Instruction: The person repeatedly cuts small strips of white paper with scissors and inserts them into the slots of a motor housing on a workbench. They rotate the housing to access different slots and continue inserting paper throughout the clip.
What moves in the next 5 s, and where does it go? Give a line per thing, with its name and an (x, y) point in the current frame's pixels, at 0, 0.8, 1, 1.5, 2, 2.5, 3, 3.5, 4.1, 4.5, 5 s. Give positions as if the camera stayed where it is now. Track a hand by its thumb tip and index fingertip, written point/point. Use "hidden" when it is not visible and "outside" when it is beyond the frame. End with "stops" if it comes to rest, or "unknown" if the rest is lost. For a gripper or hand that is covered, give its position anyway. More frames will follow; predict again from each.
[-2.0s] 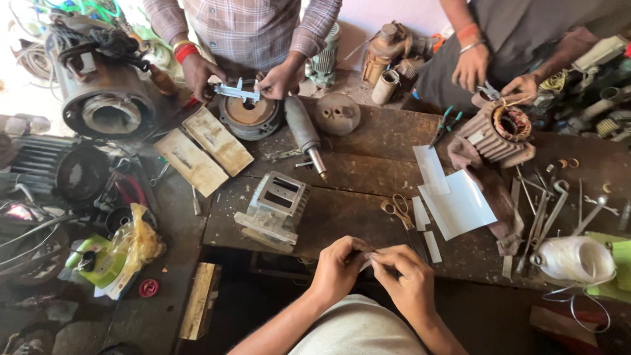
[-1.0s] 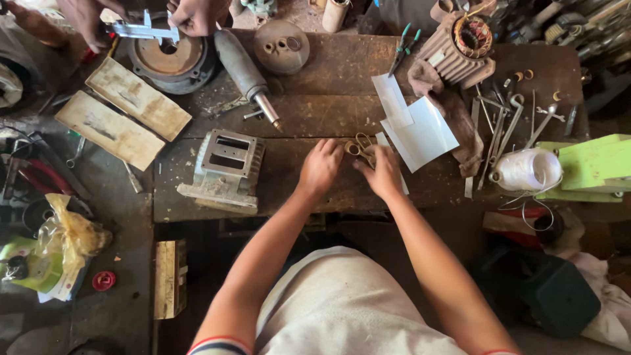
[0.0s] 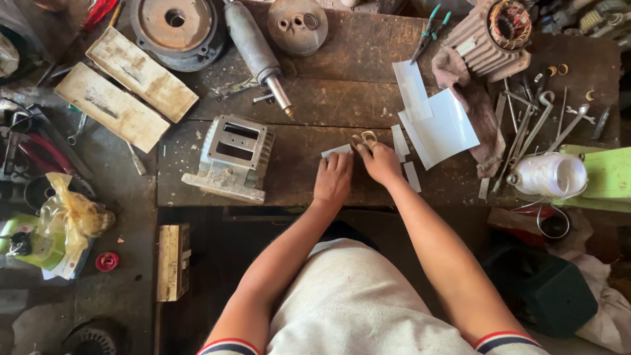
brass-handled scissors: (371, 146) (364, 149) (363, 148) (366, 136) (399, 157) (373, 149) (360, 157) (353, 144) (368, 141) stops
grey metal motor housing: (233, 156) (233, 156) (233, 156) (233, 156) (233, 156) (233, 156) (233, 156) (233, 156) (233, 156) (263, 146) (266, 144)
small white paper strip: (336, 151) (334, 144) (335, 143) (330, 141) (365, 167) (347, 162) (332, 158) (326, 169) (317, 186) (281, 161) (271, 159)
left hand: (345, 174)/(347, 150) (343, 169)/(347, 147) (342, 171)/(348, 149) (347, 165)/(348, 155) (368, 173)/(355, 163) (346, 161)/(345, 156) (342, 183)/(345, 160) (339, 177)/(345, 158) (301, 191)/(300, 179) (248, 140)/(231, 119) (250, 141)/(238, 123)
right hand: (358, 147)/(365, 144) (357, 148)/(360, 143) (360, 148)/(363, 146) (356, 135)/(358, 127) (370, 160)/(365, 150) (367, 153)/(370, 142) (355, 160)/(357, 153) (358, 152)/(361, 135) (312, 189)/(313, 174) (271, 162)/(272, 156) (267, 160)/(269, 155)

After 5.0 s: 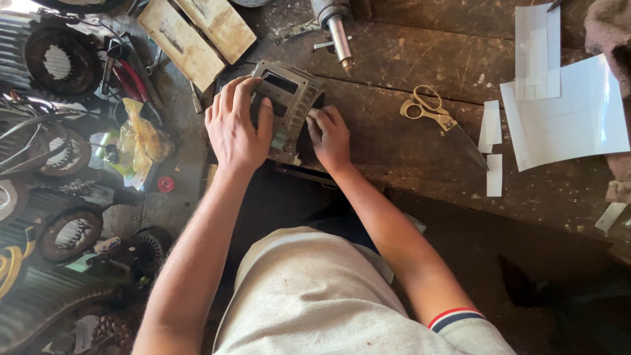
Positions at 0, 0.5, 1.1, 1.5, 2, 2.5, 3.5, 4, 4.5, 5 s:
grey metal motor housing: (281, 110) (280, 113) (277, 115) (277, 114) (310, 114) (318, 109) (251, 139) (281, 131) (277, 166) (277, 166)
small white paper strip: (494, 176) (494, 176) (494, 176) (494, 176) (494, 176) (494, 176) (515, 150) (512, 204) (495, 228) (472, 259)
left hand: (267, 103)/(256, 79) (266, 105)/(257, 84) (263, 122)/(245, 92) (215, 129)/(239, 112) (251, 151)/(256, 132) (258, 136)/(259, 126) (271, 171)/(268, 160) (286, 138)/(279, 149) (471, 261)/(476, 250) (481, 293)/(488, 288)
right hand: (308, 121)/(310, 115) (312, 127)/(314, 115) (310, 131)/(317, 115) (319, 126)/(327, 113) (348, 121)/(344, 110) (362, 95)/(354, 92) (494, 145)/(500, 144) (530, 243)/(531, 236) (495, 259)/(500, 250) (508, 304)/(524, 311)

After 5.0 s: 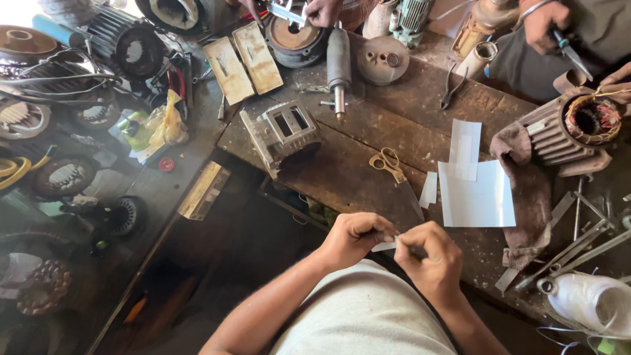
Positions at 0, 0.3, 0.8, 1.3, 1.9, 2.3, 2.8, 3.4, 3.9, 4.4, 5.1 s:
brass-handled scissors: (396, 173) (396, 173) (396, 173) (396, 173) (396, 173) (396, 173) (396, 173) (414, 164) (412, 176) (424, 177) (423, 182)
small white paper strip: (385, 246) (392, 238) (389, 229) (386, 220) (376, 214) (380, 207) (382, 213) (384, 168) (387, 171) (391, 170) (381, 175)
left hand: (386, 239)/(390, 233) (396, 232)/(396, 225) (397, 242)/(400, 231) (367, 221)/(373, 207) (365, 204)/(365, 199) (370, 193)/(368, 190) (373, 193)/(372, 188) (382, 187)/(388, 175) (380, 189)/(392, 174) (379, 190)/(394, 176) (386, 190)/(394, 183)
right hand: (398, 237)/(405, 238) (407, 231)/(411, 223) (409, 239)/(412, 233) (392, 216)/(397, 207) (369, 211)/(372, 203) (375, 202)/(381, 198) (386, 205)/(390, 198) (413, 172)/(422, 161) (404, 175)/(411, 172) (410, 176)/(415, 178) (411, 178)/(418, 176)

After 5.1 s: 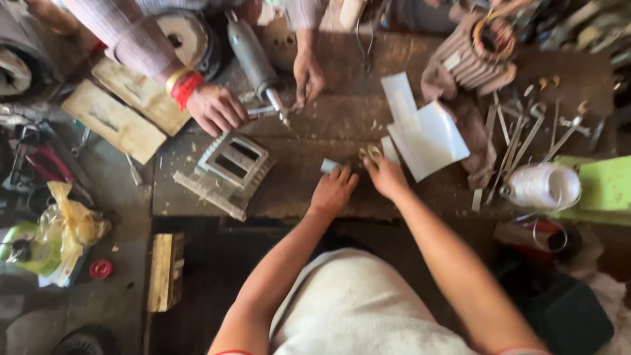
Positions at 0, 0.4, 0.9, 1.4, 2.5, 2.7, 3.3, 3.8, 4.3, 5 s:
brass-handled scissors: (374, 158) (395, 178) (385, 168) (363, 168) (356, 157) stops
grey metal motor housing: (229, 173) (229, 173) (229, 173) (229, 173) (229, 173) (229, 173) (238, 173) (233, 164) (220, 173) (218, 159)
small white paper strip: (331, 167) (365, 178) (349, 173) (336, 168) (331, 166) (335, 167) (326, 156) (319, 164) (252, 183) (231, 184)
left hand: (349, 184)/(353, 174) (363, 190)/(354, 177) (351, 167)/(350, 162) (343, 193)/(346, 175) (325, 167)/(328, 156) (321, 163)/(318, 153) (235, 145)/(213, 122) (227, 131)/(194, 123) (209, 153)/(181, 144) (197, 145)/(179, 130)
right hand: (363, 160)/(366, 154) (369, 173)/(369, 171) (372, 166)/(379, 160) (360, 167)/(361, 162) (348, 168)/(352, 149) (332, 175)/(333, 153) (332, 158)/(328, 165) (322, 167)/(315, 164) (255, 185)/(253, 183) (229, 182)/(228, 177)

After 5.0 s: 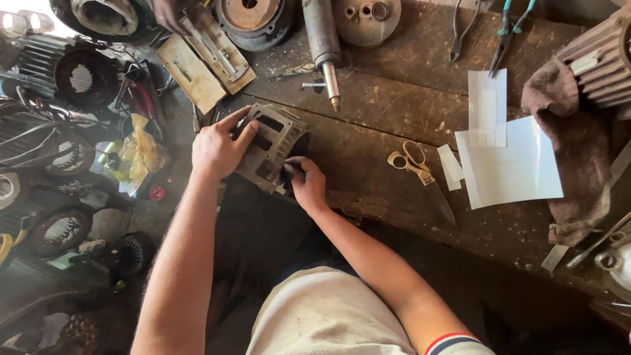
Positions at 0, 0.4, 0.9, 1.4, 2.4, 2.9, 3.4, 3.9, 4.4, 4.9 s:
grey metal motor housing: (267, 146) (269, 144) (267, 143) (268, 142) (274, 148) (281, 139) (282, 152) stops
small white paper strip: (451, 167) (451, 167) (451, 167) (451, 167) (451, 167) (454, 168) (457, 170) (445, 240) outside (379, 324)
left hand: (257, 126)/(247, 107) (257, 124)/(248, 104) (256, 122)/(248, 106) (236, 115)/(244, 112) (246, 168)/(249, 156) (248, 154)/(258, 143) (248, 165)/(249, 150) (374, 251)/(370, 224) (398, 256)/(405, 249) (392, 235)/(398, 232)
right hand: (288, 165)/(289, 160) (288, 161)/(291, 159) (287, 164)/(291, 160) (289, 169)/(291, 163) (300, 165)/(301, 154) (422, 145)/(427, 147) (460, 164)/(472, 146) (459, 207)/(455, 190) (412, 286)/(418, 279) (394, 269)/(400, 264)

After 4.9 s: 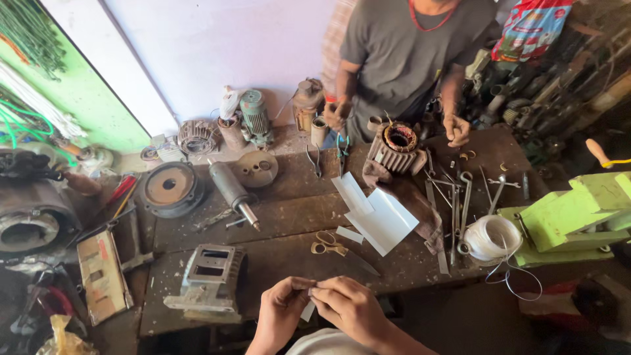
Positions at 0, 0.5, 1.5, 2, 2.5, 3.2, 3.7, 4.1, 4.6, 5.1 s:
small white paper strip: (309, 309) (292, 300) (292, 303) (286, 301) (287, 294) (283, 305) (289, 310) (301, 309) (315, 261) (313, 254)
left hand: (311, 291)/(313, 287) (302, 288)/(303, 283) (298, 294)/(301, 291) (290, 300)/(291, 290) (293, 304)/(294, 285) (291, 298)/(292, 292) (300, 299)/(301, 295) (307, 300)/(304, 298) (319, 254)/(318, 249) (325, 278)/(329, 258)
right hand: (316, 301)/(315, 291) (301, 290)/(303, 285) (308, 293)/(310, 288) (299, 298)/(304, 292) (302, 291)/(303, 281) (300, 305)/(300, 295) (304, 297)/(309, 296) (315, 301)/(319, 297) (332, 253)/(334, 249) (344, 255)/(349, 251)

